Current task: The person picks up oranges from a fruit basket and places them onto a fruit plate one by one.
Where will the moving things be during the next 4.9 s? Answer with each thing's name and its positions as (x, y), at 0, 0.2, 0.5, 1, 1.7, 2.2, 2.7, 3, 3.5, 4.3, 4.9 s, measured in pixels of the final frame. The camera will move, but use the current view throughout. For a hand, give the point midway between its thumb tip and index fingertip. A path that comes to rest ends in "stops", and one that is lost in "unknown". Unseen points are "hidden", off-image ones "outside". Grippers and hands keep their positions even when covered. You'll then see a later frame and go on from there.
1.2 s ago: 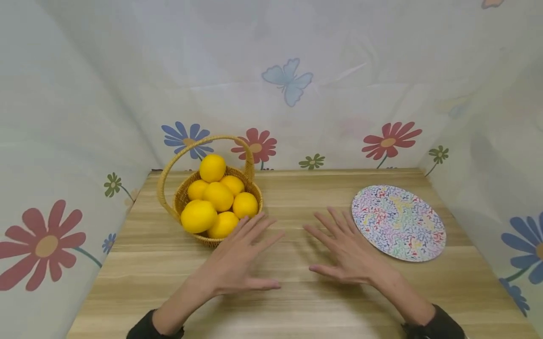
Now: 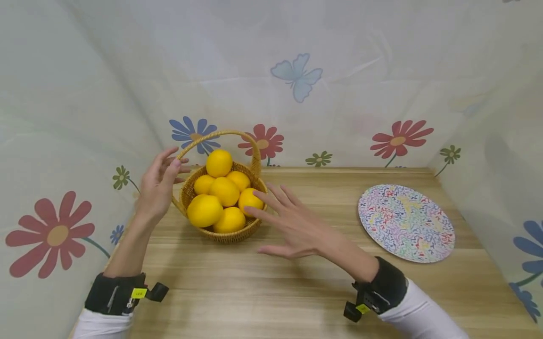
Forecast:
yellow lemon-shaped citrus fruit: (204, 211) (204, 211) (204, 211) (204, 211) (202, 212) (203, 212) (212, 210) (227, 211) (256, 218) (355, 205) (409, 187)
left hand: (186, 154) (192, 162) (186, 173) stops
right hand: (257, 227) (244, 222) (225, 214) (200, 212) (201, 217) (202, 217) (213, 214) (224, 216) (252, 224) (348, 205) (401, 183)

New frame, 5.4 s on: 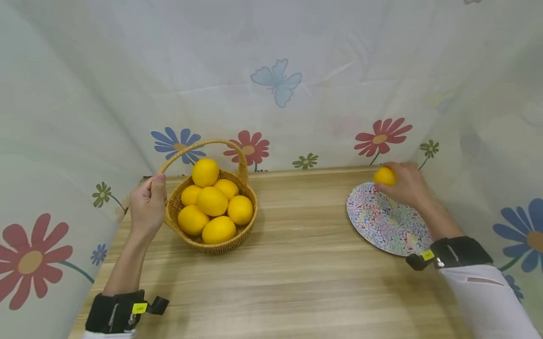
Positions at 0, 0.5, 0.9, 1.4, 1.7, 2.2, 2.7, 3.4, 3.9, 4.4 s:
right hand: (381, 176) (377, 179) (375, 179) (375, 177) (373, 176) (370, 175) (348, 179) (293, 193) (256, 206) (225, 212)

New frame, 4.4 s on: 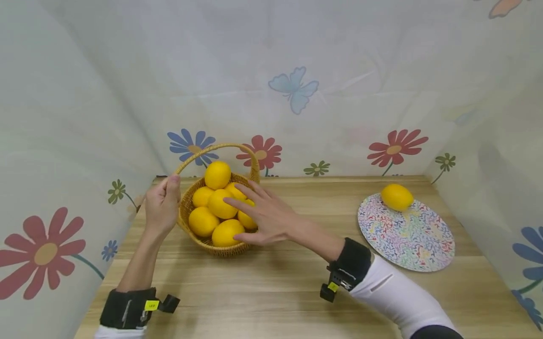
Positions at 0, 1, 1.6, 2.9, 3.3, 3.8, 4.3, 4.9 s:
yellow lemon-shaped citrus fruit: (222, 204) (221, 203) (221, 203) (225, 203) (233, 207) (253, 206) (289, 205) (342, 208)
right hand: (236, 216) (218, 206) (219, 204) (225, 207) (232, 212) (252, 211) (285, 209) (336, 209)

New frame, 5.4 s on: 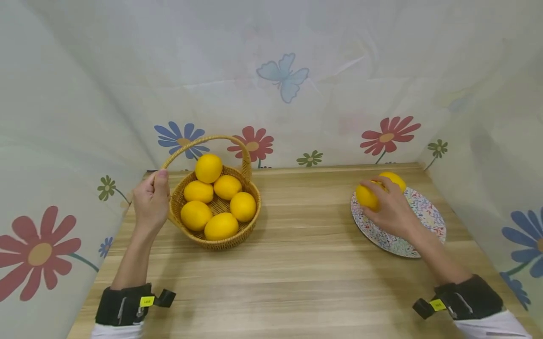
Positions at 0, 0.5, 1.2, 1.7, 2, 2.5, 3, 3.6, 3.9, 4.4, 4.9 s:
yellow lemon-shaped citrus fruit: (370, 195) (381, 190) (373, 189) (369, 190) stops
right hand: (363, 197) (372, 190) (363, 190) (361, 192) (358, 191) (356, 189) (352, 188) (327, 194) (299, 202) (261, 213) (230, 209)

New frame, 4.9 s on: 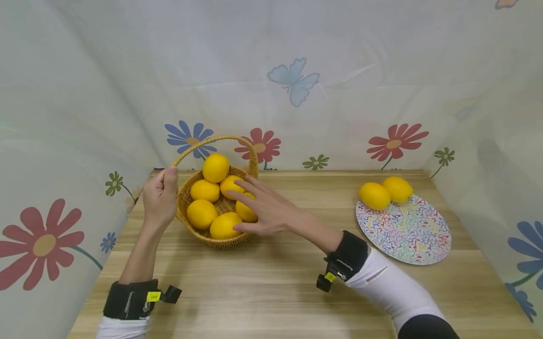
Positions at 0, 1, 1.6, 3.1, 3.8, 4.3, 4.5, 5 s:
yellow lemon-shaped citrus fruit: (216, 168) (216, 168) (214, 168) (226, 179) (247, 212) (284, 216) (308, 213) (362, 210)
right hand: (236, 209) (211, 172) (211, 169) (224, 184) (244, 218) (280, 221) (303, 216) (357, 211)

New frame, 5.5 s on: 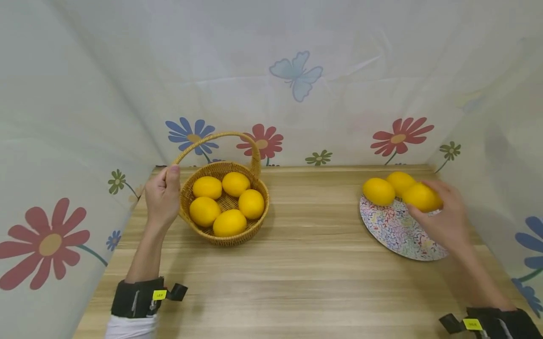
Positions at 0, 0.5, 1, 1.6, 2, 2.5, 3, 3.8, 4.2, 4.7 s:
yellow lemon-shaped citrus fruit: (423, 197) (441, 196) (435, 197) stops
right hand: (414, 193) (434, 189) (430, 190) (427, 189) (425, 190) (425, 185) (406, 186) (324, 197) (289, 203) (263, 206)

